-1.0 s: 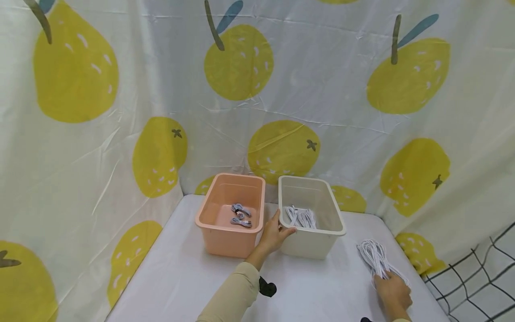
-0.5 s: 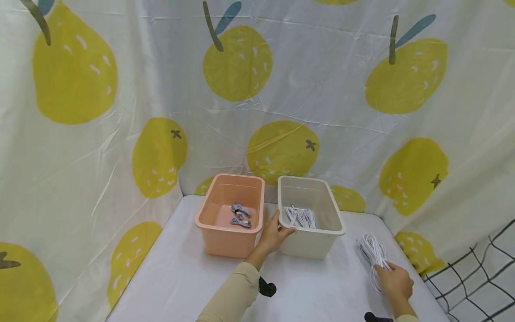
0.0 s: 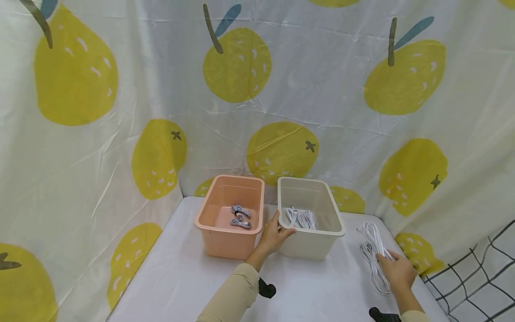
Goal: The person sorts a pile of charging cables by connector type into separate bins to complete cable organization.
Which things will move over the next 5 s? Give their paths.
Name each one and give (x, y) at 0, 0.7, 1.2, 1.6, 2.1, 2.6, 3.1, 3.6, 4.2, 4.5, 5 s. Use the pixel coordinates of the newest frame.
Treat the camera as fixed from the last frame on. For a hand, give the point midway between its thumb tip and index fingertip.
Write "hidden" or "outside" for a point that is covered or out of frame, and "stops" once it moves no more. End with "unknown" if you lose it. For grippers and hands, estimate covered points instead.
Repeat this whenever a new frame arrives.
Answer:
coiled white charging cable: (377, 241) (371, 217) (353, 201) (335, 197) (325, 194) (305, 192) hidden hidden hidden hidden hidden
right hand: (390, 254) (387, 229) (367, 214) (348, 209) (337, 205) (314, 200) (315, 203) (318, 203) (334, 207) (343, 208) (358, 215)

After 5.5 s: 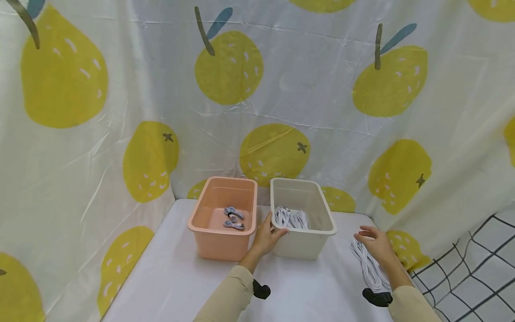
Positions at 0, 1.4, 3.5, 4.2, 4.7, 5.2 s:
coiled white charging cable: hidden (364, 258) (364, 225) (349, 209) (329, 201) hidden
right hand: (364, 232) (373, 275) (373, 231) (361, 215) (341, 206) (318, 198)

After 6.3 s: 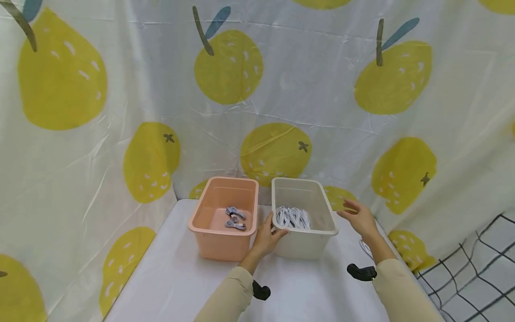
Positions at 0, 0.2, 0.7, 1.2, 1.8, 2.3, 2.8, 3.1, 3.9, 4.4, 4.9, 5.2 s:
coiled white charging cable: (367, 249) (367, 249) (367, 249) (367, 249) (367, 249) (373, 262) (373, 263) (374, 262) (376, 247) (372, 228) (363, 216) (356, 213)
right hand: (347, 206) (353, 208) (371, 220) (391, 245) (391, 277) (398, 287) (396, 284) (395, 278) (395, 254) (392, 235) (382, 221) (374, 218)

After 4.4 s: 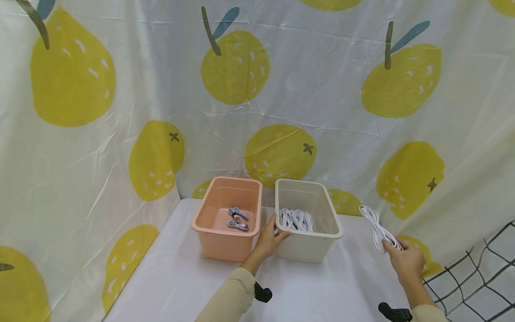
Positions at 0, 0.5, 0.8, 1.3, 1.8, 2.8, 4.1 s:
coiled white charging cable: (380, 230) (370, 217) (362, 213) (352, 210) (338, 208) (325, 202) hidden
right hand: (397, 240) (387, 226) (379, 222) (368, 218) (354, 215) (339, 207) (332, 202)

